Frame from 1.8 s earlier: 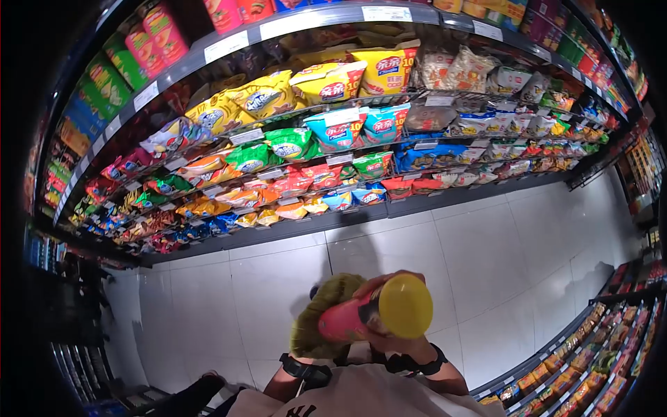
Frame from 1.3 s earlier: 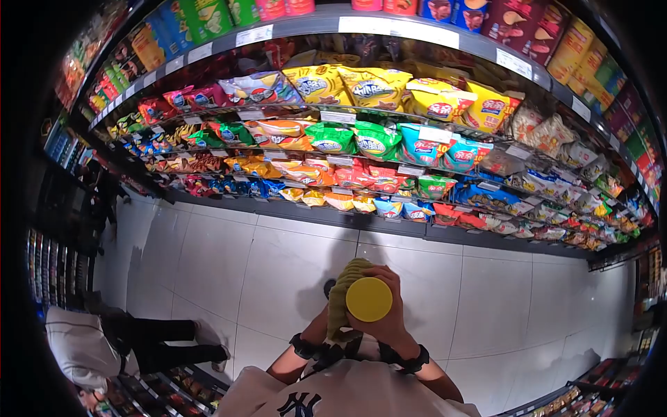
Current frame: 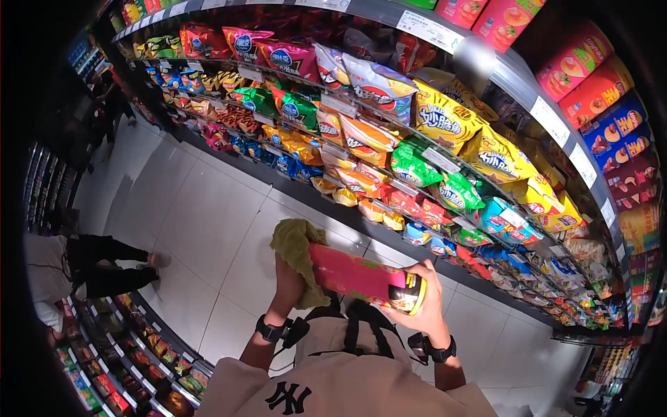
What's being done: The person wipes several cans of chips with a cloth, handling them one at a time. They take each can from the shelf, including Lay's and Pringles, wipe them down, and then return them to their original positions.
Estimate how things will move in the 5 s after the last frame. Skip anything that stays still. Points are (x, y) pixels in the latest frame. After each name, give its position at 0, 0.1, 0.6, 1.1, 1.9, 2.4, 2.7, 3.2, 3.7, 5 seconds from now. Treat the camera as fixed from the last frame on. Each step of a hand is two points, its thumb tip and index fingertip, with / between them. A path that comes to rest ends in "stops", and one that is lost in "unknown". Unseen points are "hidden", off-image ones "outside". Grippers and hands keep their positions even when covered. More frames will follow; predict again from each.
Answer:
olive green cloth: (296, 253) (297, 253) (357, 254) (406, 266) (388, 285) (365, 318) (336, 314) (355, 265) (322, 234) (287, 256)
pink chip can with yellow lid: (363, 278) (371, 276) (390, 271) (418, 293) (416, 299) (401, 295) (388, 293) (393, 275) (394, 262) (550, 44)
left hand: (305, 250)/(302, 233) (314, 256)/(306, 233) (376, 287)/(378, 254) (419, 294)/(424, 261) (393, 279)/(382, 254) (359, 313)/(356, 297) (393, 315)/(382, 293) (343, 236)/(358, 231) (313, 225)/(320, 219) (270, 235)/(279, 227)
right hand: (384, 304)/(408, 271) (396, 292)/(410, 264) (436, 271)/(435, 256) (447, 316)/(481, 277) (435, 334)/(473, 310) (422, 318)/(438, 281) (399, 320)/(413, 286) (417, 303)/(451, 276) (413, 289)/(459, 263) unknown

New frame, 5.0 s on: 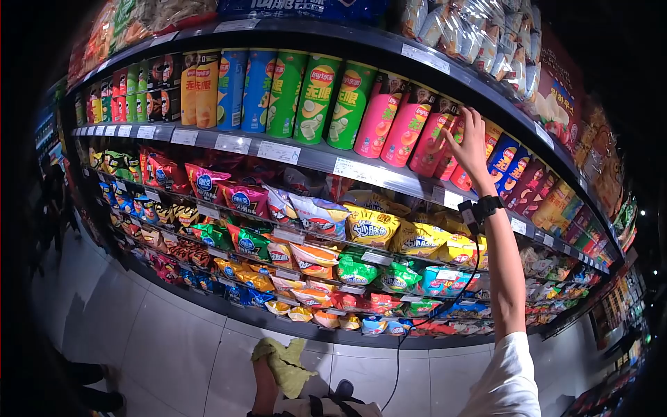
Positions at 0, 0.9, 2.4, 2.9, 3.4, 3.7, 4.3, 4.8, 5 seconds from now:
olive green cloth: (283, 364) (241, 383) (296, 399) (358, 369) (373, 353) (347, 343) (274, 343) (233, 330) (245, 327)
green Lay's chip can: (317, 99) (316, 99) (307, 353) (366, 350) (397, 337) (379, 334) (331, 352) (327, 318) (296, 345)
left hand: (265, 350)/(269, 343) (238, 371)/(238, 348) (317, 402)/(306, 378) (380, 361)/(369, 331) (384, 366)/(376, 347) (339, 331)/(341, 328) (259, 335)/(268, 327) (207, 331)/(220, 320) (223, 331)/(241, 322)
right hand: (446, 129)/(462, 106) (333, 89)/(335, 59) (307, 346)/(311, 318) (369, 355)/(367, 325) (412, 318)/(413, 299) (407, 320)/(410, 300) (362, 319)/(355, 309) (353, 297)/(348, 291) (317, 321)/(317, 313)

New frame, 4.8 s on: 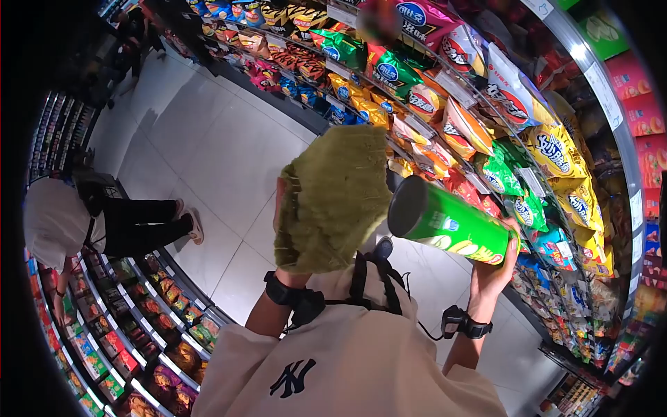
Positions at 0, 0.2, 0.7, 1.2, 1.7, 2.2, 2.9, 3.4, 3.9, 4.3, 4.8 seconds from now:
olive green cloth: (331, 198) (352, 199) (390, 212) (333, 244) (344, 258) (346, 254) (324, 201) (324, 253) (341, 235) (328, 228) (324, 239)
green Lay's chip can: (454, 224) (400, 237) (344, 249) (402, 260) (376, 257) (408, 275) (383, 251) (389, 265) (420, 218) hidden hidden
left hand: (291, 192)/(318, 174) (316, 197)/(348, 186) (356, 202)/(382, 217) (347, 253)/(361, 231) (371, 277)/(387, 238) (350, 278)/(371, 246) (313, 191)/(342, 195) (345, 260)/(354, 240) (357, 214)/(368, 208) (332, 196)/(345, 204) (328, 208)/(337, 211)
right hand: (513, 239)/(505, 219) (459, 244)/(458, 224) (387, 257)/(409, 233) (436, 263)/(456, 242) (368, 254)/(390, 233) (427, 263)/(443, 247) (435, 249)/(440, 243) (425, 254)/(447, 228) (385, 248)/(409, 202) unknown

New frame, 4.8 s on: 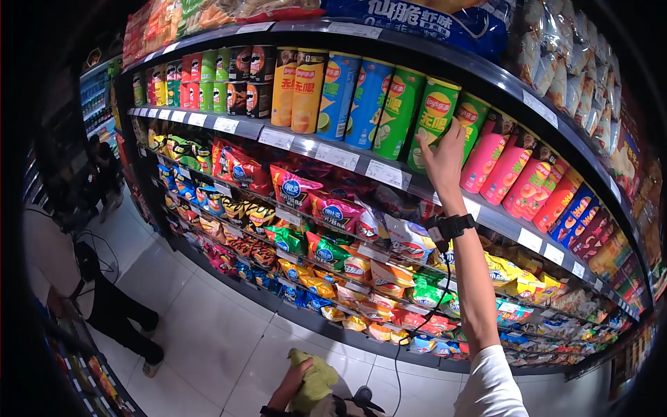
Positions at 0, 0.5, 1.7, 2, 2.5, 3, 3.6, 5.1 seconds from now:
olive green cloth: (312, 382) (312, 380) (276, 355) (292, 332) (373, 357) (411, 357) (388, 361) (364, 382)
green Lay's chip can: (398, 114) (398, 114) (411, 190) (325, 322) (383, 341) (421, 338) (387, 361) (384, 378)
left hand: (309, 359)/(315, 361) (310, 361)/(315, 361) (266, 344)/(275, 338) (315, 368)/(299, 331) (386, 370)/(372, 331) (427, 371)/(413, 343) (391, 363)/(367, 346) (360, 406)/(349, 390)
right hand: (422, 137)/(454, 117) (422, 152)/(439, 138) (379, 203)/(440, 198) (324, 340)/(345, 303) (383, 355)/(408, 319) (428, 348)/(444, 313) (450, 350)/(449, 338) (424, 383)/(432, 355)

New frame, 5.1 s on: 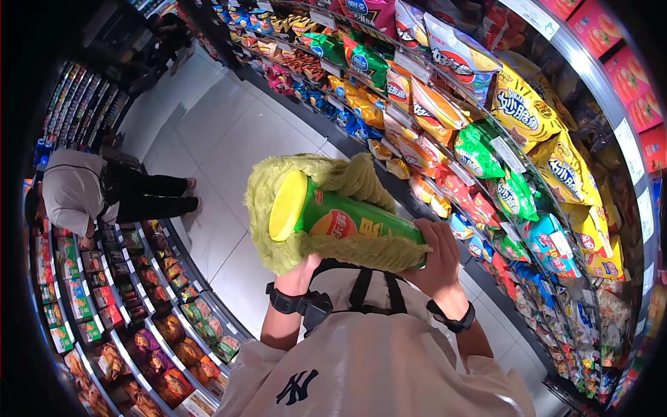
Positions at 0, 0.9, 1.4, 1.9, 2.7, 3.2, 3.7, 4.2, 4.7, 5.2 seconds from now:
olive green cloth: (318, 214) (313, 206) (305, 226) (296, 221) (297, 226) (319, 203) (333, 222) (300, 231) (261, 187) (231, 164)
green Lay's chip can: (346, 221) (354, 214) (358, 221) (353, 232) (352, 239) (363, 224) (347, 188) (364, 193) outside hidden
left hand: (294, 243)/(296, 216) (312, 233)/(318, 204) (280, 251)/(294, 218) (311, 265)/(310, 226) (298, 257)/(299, 223) (335, 234)/(330, 190) (349, 241)/(344, 193) (312, 257)/(324, 204) (238, 167)/(259, 156) (209, 151)/(231, 138)
right hand: (394, 260)/(419, 222) (401, 278)/(405, 226) (406, 283)/(403, 234) (397, 288)/(403, 236) (391, 286)/(401, 232) (387, 276)/(392, 231) (387, 226)/(384, 199) (355, 189)/(377, 136) unknown

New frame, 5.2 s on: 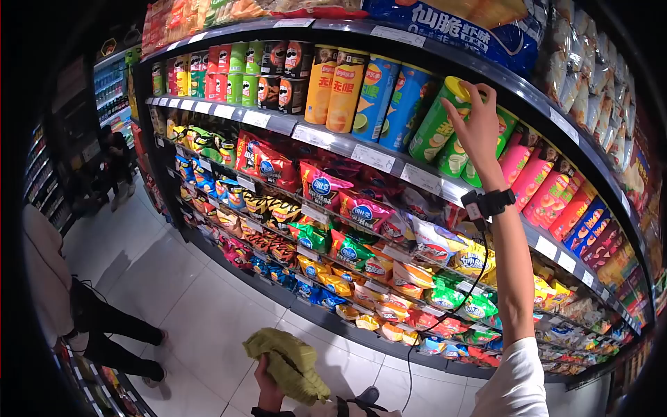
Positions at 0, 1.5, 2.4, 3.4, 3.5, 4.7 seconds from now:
olive green cloth: (287, 363) (291, 371) (366, 372) (423, 364) (433, 365) (393, 374)
blue Lay's chip can: (405, 108) (406, 108) (374, 354) (399, 362) (408, 359) (363, 367)
left hand: (259, 353)/(274, 339) (261, 357)/(280, 349) (388, 377)/(373, 345) (435, 369)/(407, 358) (444, 365)/(414, 358) (399, 383)/(374, 362)
right hand: (444, 103)/(464, 83) (399, 90)/(431, 73) (380, 374)/(395, 348) (438, 379)/(439, 353) (440, 386)/(437, 357) (408, 402)/(397, 365)

